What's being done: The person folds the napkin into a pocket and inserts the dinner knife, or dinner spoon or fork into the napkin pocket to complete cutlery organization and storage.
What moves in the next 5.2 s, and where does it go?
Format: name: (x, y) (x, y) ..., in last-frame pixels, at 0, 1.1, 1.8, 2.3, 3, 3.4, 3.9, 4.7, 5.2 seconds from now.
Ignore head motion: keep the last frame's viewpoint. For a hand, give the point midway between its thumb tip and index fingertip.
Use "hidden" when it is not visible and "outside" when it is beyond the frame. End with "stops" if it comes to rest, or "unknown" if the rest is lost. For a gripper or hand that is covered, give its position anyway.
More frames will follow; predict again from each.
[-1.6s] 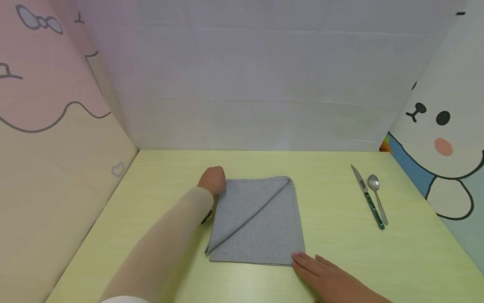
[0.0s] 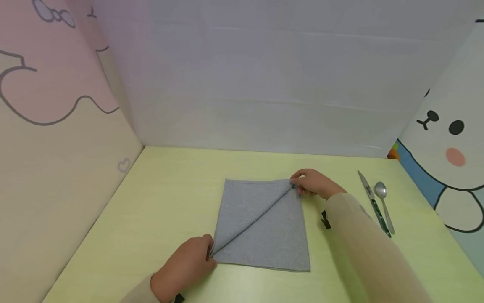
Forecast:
left hand: (209, 259) (216, 259) (222, 232) (218, 227) (219, 248) (218, 251) (216, 252) stops
right hand: (290, 181) (291, 184) (290, 186) (290, 184) (292, 184) (297, 189) (296, 189) (290, 184) (286, 184)

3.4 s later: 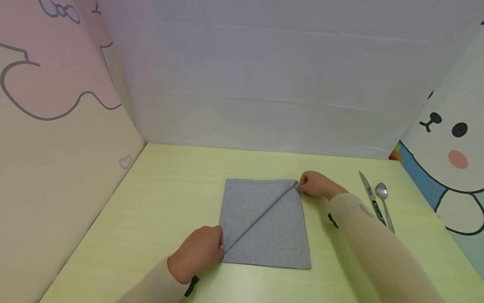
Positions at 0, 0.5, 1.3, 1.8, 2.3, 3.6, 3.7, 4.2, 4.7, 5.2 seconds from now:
left hand: (218, 249) (216, 249) (217, 248) (215, 246) (215, 247) (241, 233) (240, 234) (239, 236) (246, 235) (269, 232)
right hand: (298, 188) (297, 188) (291, 184) (287, 184) (289, 185) (254, 225) (253, 228) (273, 204) (278, 201) (278, 201)

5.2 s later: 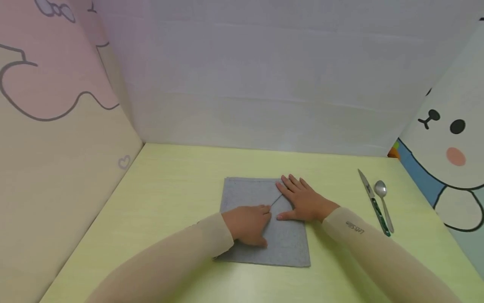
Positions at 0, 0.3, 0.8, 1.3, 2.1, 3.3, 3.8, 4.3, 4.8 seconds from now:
left hand: (267, 230) (251, 247) (226, 280) (223, 211) (228, 183) stops

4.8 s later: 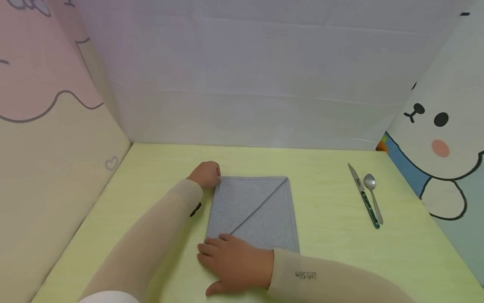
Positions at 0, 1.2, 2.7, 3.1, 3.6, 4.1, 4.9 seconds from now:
gray cloth napkin: (253, 219) (252, 218) (252, 217) (252, 217) (253, 215) (241, 210) (184, 186)
left hand: (217, 180) (215, 180) (218, 179) (216, 180) (217, 178) (213, 164) (172, 131)

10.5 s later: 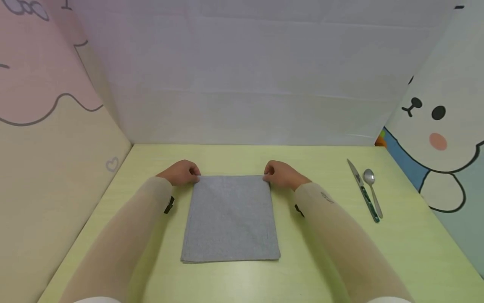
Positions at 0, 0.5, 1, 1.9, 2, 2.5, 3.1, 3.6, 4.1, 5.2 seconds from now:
gray cloth napkin: (231, 216) (233, 216) (233, 213) (232, 212) (231, 213) (232, 212) (231, 213) (230, 213) (231, 213) (247, 222)
left hand: (197, 179) (197, 178) (196, 172) (208, 171) (219, 178) (234, 194) (229, 187) (217, 184) (208, 184) (199, 209)
right hand: (263, 178) (263, 176) (264, 176) (262, 173) (259, 176) (257, 208) (262, 250) (269, 267) (274, 271) (298, 241)

